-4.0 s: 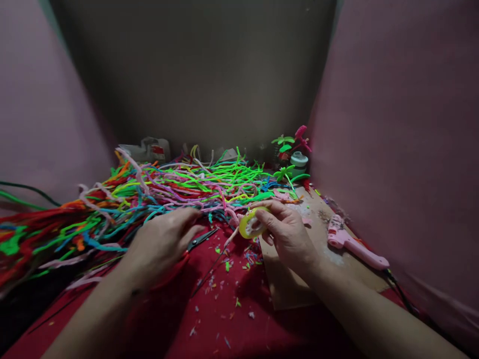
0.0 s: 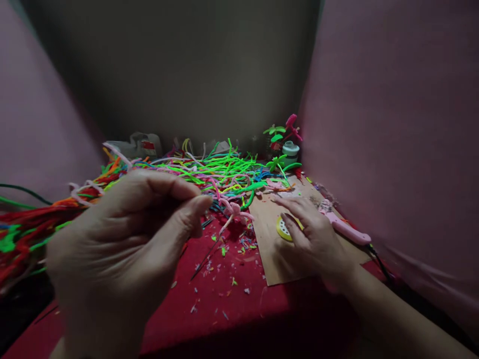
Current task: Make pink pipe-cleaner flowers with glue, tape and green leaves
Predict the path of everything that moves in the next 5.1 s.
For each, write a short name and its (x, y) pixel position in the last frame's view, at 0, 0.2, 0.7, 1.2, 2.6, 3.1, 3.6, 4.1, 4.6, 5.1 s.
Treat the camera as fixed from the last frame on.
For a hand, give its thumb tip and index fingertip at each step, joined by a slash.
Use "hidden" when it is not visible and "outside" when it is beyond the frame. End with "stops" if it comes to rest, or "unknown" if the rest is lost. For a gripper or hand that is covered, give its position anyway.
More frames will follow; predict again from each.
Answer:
pink pipe-cleaner flower: (234, 211) (234, 211) (234, 211) (233, 211) (236, 199) (241, 205) (240, 209) (242, 210) (251, 204) (248, 205)
left hand: (216, 202)/(201, 197) (227, 205)/(222, 202) (224, 218)/(222, 224) (237, 221)/(232, 226) (232, 213)/(231, 225) (236, 220)/(238, 231) (235, 221)/(235, 227) (237, 223)/(232, 234) (240, 221)/(233, 213) (237, 223)/(239, 222)
right hand: (282, 219)/(269, 202) (228, 228)/(216, 202) (244, 206)/(247, 213) (241, 220)/(243, 227) (236, 223)/(236, 226) (237, 221)/(239, 229) (236, 223)/(229, 218) (233, 226)/(230, 210) (240, 220)/(240, 212) (240, 221)/(237, 219)

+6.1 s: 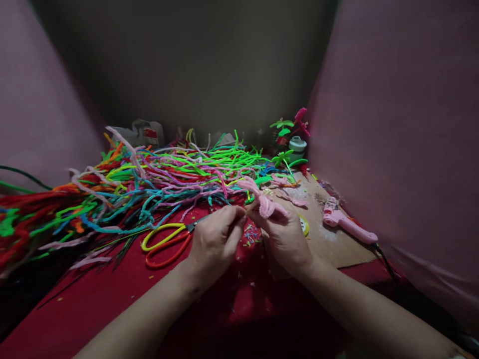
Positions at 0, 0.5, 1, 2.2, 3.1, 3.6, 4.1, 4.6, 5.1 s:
yellow tape roll: (302, 225) (302, 225) (302, 225) (302, 225) (302, 225) (302, 225) (295, 222) (286, 211) (281, 217)
pink pipe-cleaner flower: (259, 199) (256, 198) (256, 197) (252, 192) (237, 159) (220, 151) (204, 137) (180, 137) (201, 153)
left hand: (246, 221)/(247, 223) (248, 228)/(248, 225) (247, 221)/(246, 226) (255, 218)/(248, 219) (237, 183)/(231, 199) (225, 179)/(222, 189) (209, 171)/(205, 176) (178, 171)/(179, 171) (201, 183)/(197, 185)
right hand: (250, 213)/(248, 211) (248, 217)/(248, 215) (247, 215)/(248, 215) (247, 211)/(250, 213) (248, 198)/(245, 194) (262, 202)/(254, 194) (296, 228)/(285, 216) (297, 220)/(280, 205) (291, 227)/(276, 225)

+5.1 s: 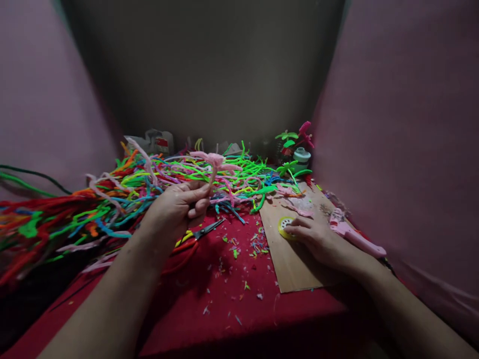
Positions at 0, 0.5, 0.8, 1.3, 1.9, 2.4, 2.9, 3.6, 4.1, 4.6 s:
pink pipe-cleaner flower: (214, 164) (221, 168) (224, 172) (236, 177) (236, 178) (237, 178) stops
left hand: (213, 191)/(209, 194) (216, 194)/(213, 197) (220, 195)/(219, 204) (229, 200)/(230, 207) (229, 199)/(227, 208) (231, 198)/(231, 204) (237, 202)/(235, 207) (233, 201)/(232, 204) (234, 202)/(233, 211) (233, 201)/(232, 207)
right hand: (297, 237)/(282, 235) (230, 207)/(224, 196) (219, 196)/(216, 193) (228, 199)/(227, 194) (228, 199)/(225, 196) (230, 197)/(229, 197) (233, 195)/(233, 195) stops

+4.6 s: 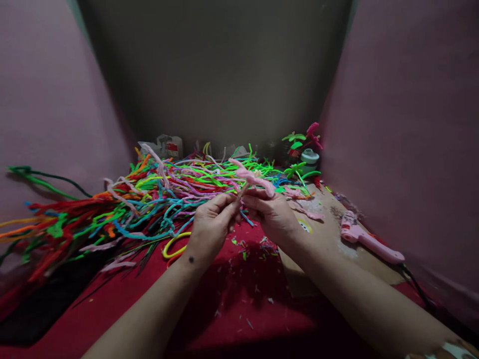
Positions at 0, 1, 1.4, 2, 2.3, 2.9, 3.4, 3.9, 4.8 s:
pink pipe-cleaner flower: (251, 181) (252, 180) (251, 182) (266, 167) (269, 171) (267, 176) (269, 175) (267, 176) (263, 175)
left hand: (243, 203)/(242, 209) (242, 206)/(241, 208) (244, 207)/(243, 210) (261, 185)/(255, 192) (258, 189)/(254, 195) (258, 196)/(258, 202) (261, 199)/(256, 196) (255, 197)/(256, 203) (259, 201)/(257, 200)
right hand: (243, 199)/(245, 196) (246, 197)/(244, 196) (244, 199)/(245, 198) (256, 186)/(255, 187) (258, 189)/(256, 188) (259, 194)/(258, 191) stops

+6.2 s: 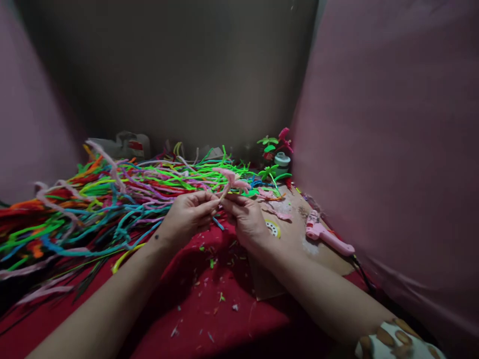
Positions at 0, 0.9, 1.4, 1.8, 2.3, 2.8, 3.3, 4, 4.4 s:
left hand: (223, 203)/(216, 208) (218, 202)/(219, 208) (224, 200)/(221, 208) (224, 202)/(223, 213) (219, 204)/(224, 206) (224, 203)/(223, 211) (226, 202)/(224, 209) (221, 207)/(227, 208) (222, 201)/(221, 211)

